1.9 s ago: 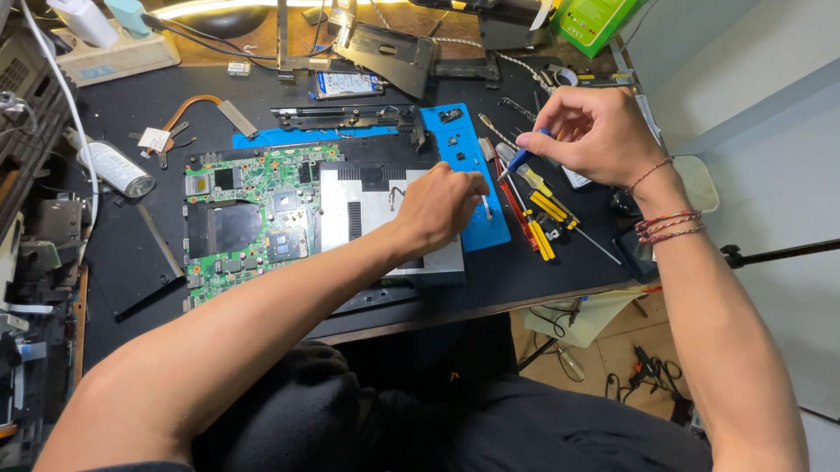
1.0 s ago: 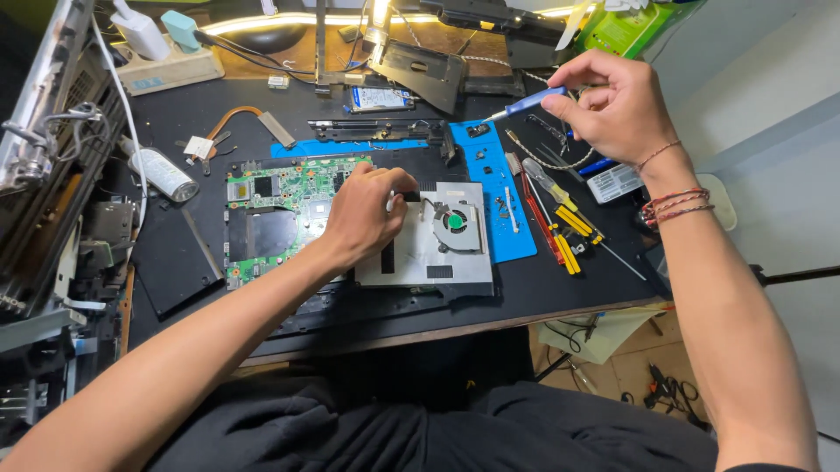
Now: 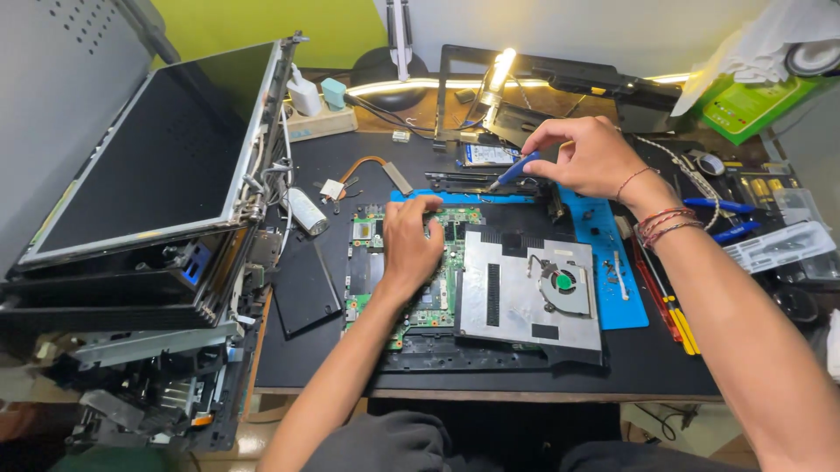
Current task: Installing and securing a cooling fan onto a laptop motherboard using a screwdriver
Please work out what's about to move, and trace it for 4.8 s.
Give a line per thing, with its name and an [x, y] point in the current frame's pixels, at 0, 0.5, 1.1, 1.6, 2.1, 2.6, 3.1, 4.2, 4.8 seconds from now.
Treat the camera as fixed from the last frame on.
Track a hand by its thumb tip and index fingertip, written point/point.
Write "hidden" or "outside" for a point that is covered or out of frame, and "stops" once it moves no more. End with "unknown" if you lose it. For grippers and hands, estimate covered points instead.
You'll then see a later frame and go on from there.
blue-handled screwdriver: [514, 170] [506, 175] [510, 165] [528, 176] [549, 180] [562, 173] [571, 178] [574, 167] [576, 167]
long black plastic strip: [472, 178] [472, 178] [475, 170] [481, 167] [481, 167] [481, 167] [505, 174] [510, 164] [500, 167]
left hand: [429, 225]/[439, 206] [431, 225]/[437, 207] [433, 224]/[443, 215] [436, 226]/[443, 221] [470, 205]/[471, 194] [512, 190]/[513, 189] [499, 185]/[502, 187] [514, 174]/[510, 170] [502, 178]/[499, 176]
right hand: [532, 171]/[528, 155] [519, 177]/[523, 162] [524, 170]/[529, 157] [546, 178]/[550, 166] [564, 181]/[568, 169] [577, 178]/[579, 162] [576, 185]/[586, 173] [580, 169]/[590, 158] [586, 171]/[590, 157]

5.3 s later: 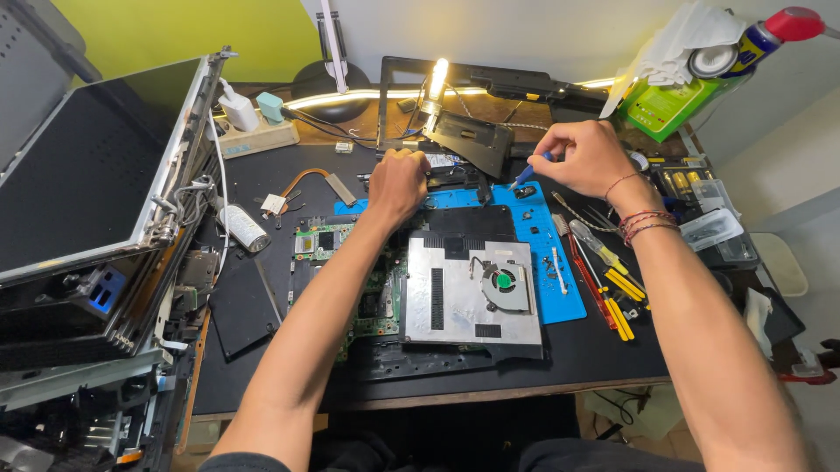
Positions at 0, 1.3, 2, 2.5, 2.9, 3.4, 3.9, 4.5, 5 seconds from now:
blue-handled screwdriver: [529, 170] [420, 175] [425, 177] [427, 175] [463, 172] [507, 174] [502, 181] stops
long black plastic strip: [436, 174] [402, 180] [403, 183] [398, 182] [394, 181] stops
left hand: [421, 174]/[425, 174] [379, 190]/[383, 190] [390, 181]/[390, 182] [418, 199]/[419, 197] [438, 189]/[433, 190] [467, 208]/[460, 202] [470, 214]/[466, 209] [476, 215]/[471, 211] [482, 211]/[473, 207]
right hand: [534, 165]/[538, 157] [422, 173]/[422, 161] [428, 174]/[429, 163] [435, 170]/[433, 156] [480, 164]/[478, 150] [523, 165]/[527, 147] [520, 175]/[522, 157] [526, 176]/[526, 161] [531, 174]/[530, 159]

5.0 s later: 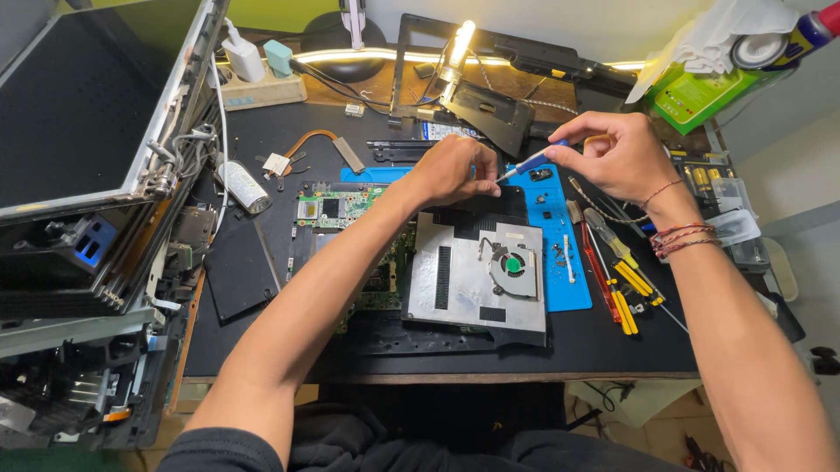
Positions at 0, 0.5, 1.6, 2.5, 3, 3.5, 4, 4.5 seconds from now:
left hand: [500, 191]/[492, 186] [500, 194]/[492, 188] [504, 193]/[494, 187] [505, 194]/[498, 187] [511, 187]/[502, 180] [508, 182]/[502, 178] [508, 179]/[503, 177] [507, 175]/[504, 176]

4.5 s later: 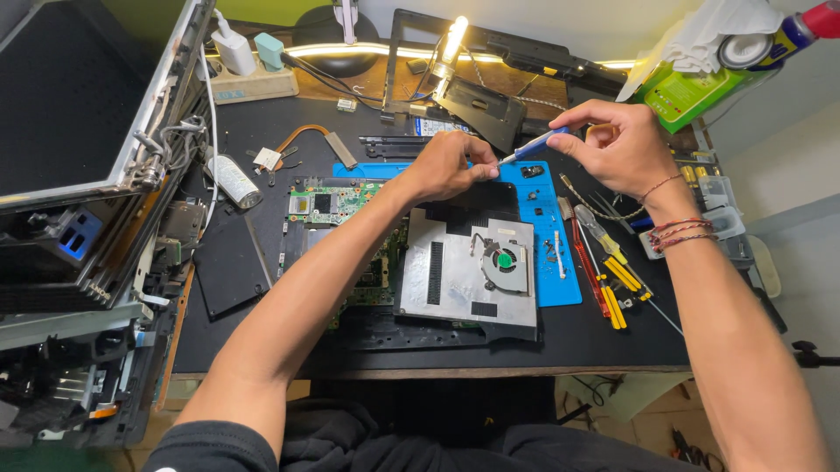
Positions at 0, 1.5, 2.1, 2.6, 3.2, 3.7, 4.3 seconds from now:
blue-handled screwdriver: [533, 146] [536, 144] [538, 148] [547, 135] [547, 132] [532, 261] [528, 283]
left hand: [499, 171]/[496, 172] [498, 164]/[495, 171] [501, 169]/[504, 173] [505, 160]/[512, 160] [499, 151]/[502, 147] [444, 312]/[446, 297] [423, 308]/[442, 265]
right hand: [558, 140]/[559, 126] [561, 141]/[558, 126] [560, 141]/[556, 125] [567, 121]/[566, 107] [572, 124]/[570, 104] [537, 251]/[536, 235] [544, 280]/[540, 268]

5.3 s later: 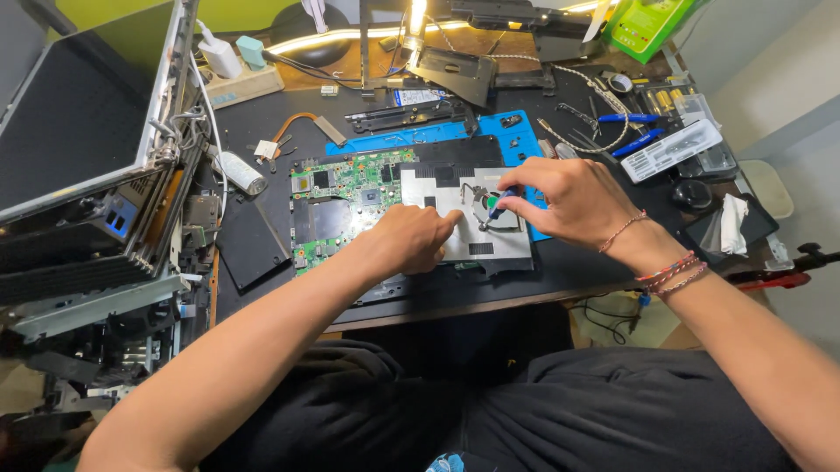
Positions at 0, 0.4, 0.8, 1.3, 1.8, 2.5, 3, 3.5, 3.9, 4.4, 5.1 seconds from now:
left hand: [439, 251]/[447, 220] [440, 252]/[450, 219] [441, 252]/[446, 223] [500, 214]/[491, 202] [498, 217]/[492, 201] [497, 215]/[497, 204] [463, 223]/[479, 204] [436, 234]/[472, 213] [441, 229]/[470, 213] [442, 232]/[455, 218] [444, 230]/[465, 213]
right hand: [508, 197]/[504, 190] [508, 198]/[507, 192] [507, 199]/[509, 192] [493, 202]/[514, 192] [497, 195]/[512, 186] [499, 197]/[518, 189] [508, 218]/[508, 207] [485, 204]/[509, 200] [496, 218]/[494, 207] [488, 217]/[484, 208] [489, 208]/[484, 208]

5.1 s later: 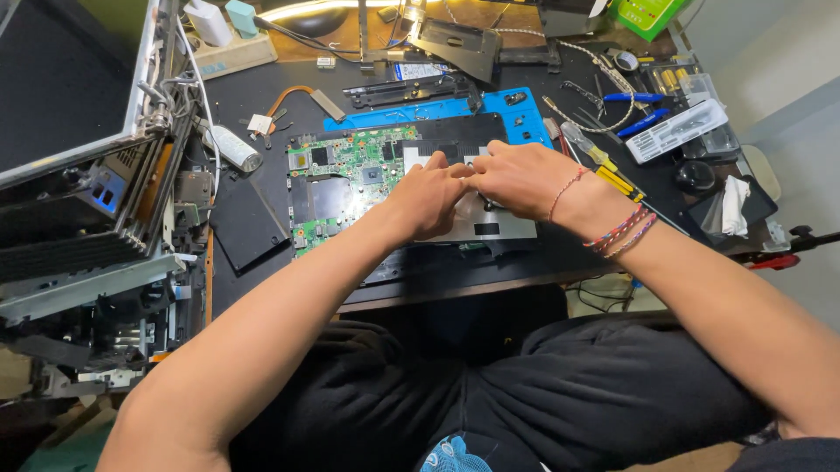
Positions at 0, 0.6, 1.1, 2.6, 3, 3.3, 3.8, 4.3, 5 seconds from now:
left hand: [447, 209]/[469, 192] [445, 207]/[461, 192] [448, 208]/[477, 187] [448, 211]/[459, 194] [449, 209]/[468, 187] [451, 208]/[478, 185] [476, 230]/[491, 186] [479, 228]/[488, 180] [477, 227]/[477, 169]
right hand: [496, 185]/[491, 185] [492, 192]/[488, 186] [493, 193]/[509, 188] [486, 196]/[481, 188] [490, 201]/[485, 188] [491, 202]/[491, 191] [523, 186]/[526, 164] [507, 217]/[510, 171] [509, 219]/[508, 169]

